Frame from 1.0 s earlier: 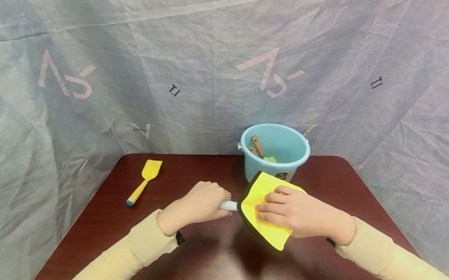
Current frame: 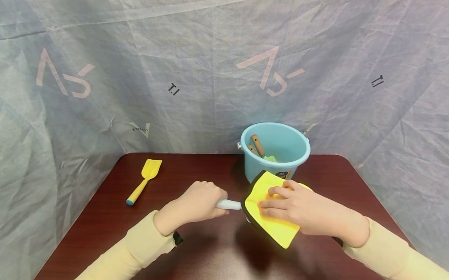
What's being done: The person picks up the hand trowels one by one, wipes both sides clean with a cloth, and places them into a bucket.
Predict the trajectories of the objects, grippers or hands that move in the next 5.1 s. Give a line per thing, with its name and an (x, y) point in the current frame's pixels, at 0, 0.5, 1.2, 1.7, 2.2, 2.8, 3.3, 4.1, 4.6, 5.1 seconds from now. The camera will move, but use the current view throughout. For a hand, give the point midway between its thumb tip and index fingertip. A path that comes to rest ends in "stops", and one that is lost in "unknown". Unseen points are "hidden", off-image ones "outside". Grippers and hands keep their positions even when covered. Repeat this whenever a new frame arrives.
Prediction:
light blue hand trowel: (239, 205) (238, 208) (227, 205) (221, 202) (218, 202) (223, 200) (229, 200) (229, 199) (232, 200) (236, 201)
yellow cloth with black trim: (275, 208) (281, 207) (289, 206) (296, 205) (295, 190) (282, 185) (269, 189) (261, 196) (264, 199) (267, 200)
left hand: (223, 211) (216, 212) (204, 211) (198, 209) (196, 209) (201, 207) (208, 207) (214, 206) stops
right hand: (277, 212) (280, 209) (286, 210) (292, 208) (297, 190) (283, 185) (267, 190) (256, 196) (254, 203) (259, 204)

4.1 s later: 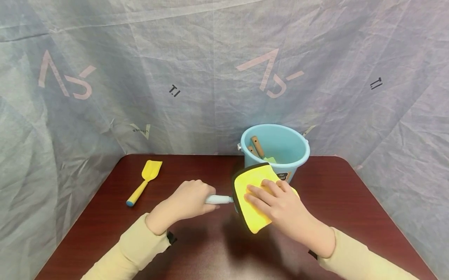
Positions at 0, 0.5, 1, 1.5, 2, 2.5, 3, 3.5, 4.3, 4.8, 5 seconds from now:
light blue hand trowel: (229, 200) (232, 201) (236, 202) (234, 201) (230, 202) (229, 202) (225, 202) (219, 202) (227, 202) (234, 203) (236, 202)
yellow cloth with black trim: (261, 196) (264, 200) (267, 200) (272, 199) (279, 198) (286, 198) (293, 199) (303, 195) (291, 185) (275, 187) (270, 190)
left hand: (214, 206) (216, 207) (215, 207) (213, 207) (208, 206) (205, 207) (202, 208) (197, 209) (206, 209) (212, 208) (214, 208)
right hand: (256, 197) (254, 203) (259, 205) (265, 204) (273, 204) (279, 203) (287, 203) (298, 196) (286, 189) (269, 191) (265, 192)

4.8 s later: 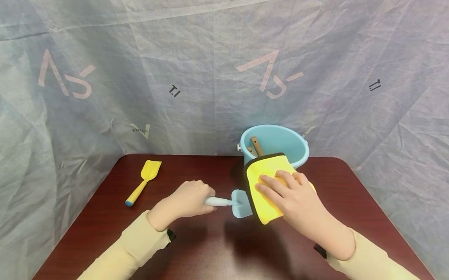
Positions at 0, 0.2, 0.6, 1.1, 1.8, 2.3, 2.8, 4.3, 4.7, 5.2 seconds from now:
light blue hand trowel: (234, 203) (235, 202) (230, 202) (228, 204) (236, 206) (238, 207) (235, 206) (219, 203) (213, 197) (217, 184)
yellow cloth with black trim: (274, 187) (270, 191) (262, 197) (261, 202) (267, 205) (269, 206) (272, 204) (288, 203) (292, 204) (284, 211)
left hand: (212, 208) (213, 208) (216, 207) (217, 208) (218, 210) (217, 211) (213, 210) (196, 210) (190, 206) (192, 195)
right hand: (268, 191) (264, 193) (255, 198) (252, 204) (258, 209) (260, 212) (265, 209) (279, 206) (285, 208) (281, 208)

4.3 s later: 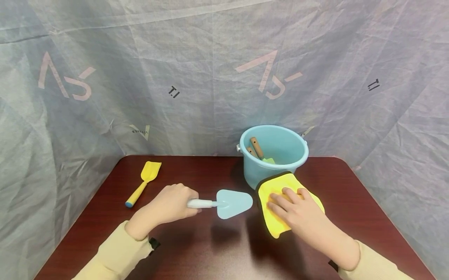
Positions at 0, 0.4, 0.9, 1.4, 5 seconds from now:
light blue hand trowel: (218, 204) (213, 198) (216, 184) (227, 176) (236, 207)
yellow cloth with black trim: (287, 203) (291, 204) (284, 211) (276, 210) hidden
left hand: (196, 210) (190, 206) (192, 195) (202, 187) (209, 211)

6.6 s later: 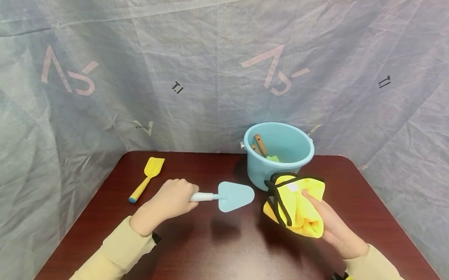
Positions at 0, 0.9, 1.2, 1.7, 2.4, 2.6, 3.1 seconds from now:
light blue hand trowel: (220, 196) (241, 196) (248, 197) (251, 199) (252, 201) (250, 201) (243, 203)
yellow cloth with black trim: (295, 205) (272, 205) (269, 203) (263, 200) (266, 199) (268, 201) (272, 203)
left hand: (194, 201) (213, 198) (218, 199) (223, 201) (225, 204) (223, 205) (217, 207)
right hand: (298, 195) (274, 194) unknown

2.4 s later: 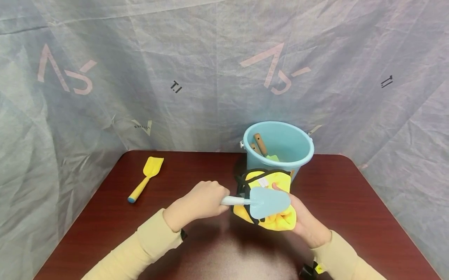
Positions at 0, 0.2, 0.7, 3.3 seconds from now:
light blue hand trowel: (252, 201) (249, 202) (242, 204) (213, 200)
yellow cloth with black trim: (266, 200) (268, 202) (271, 204) (300, 203)
left hand: (225, 205) (223, 206) (216, 208) (186, 206)
right hand: (269, 189) (269, 190) (270, 192) (303, 194)

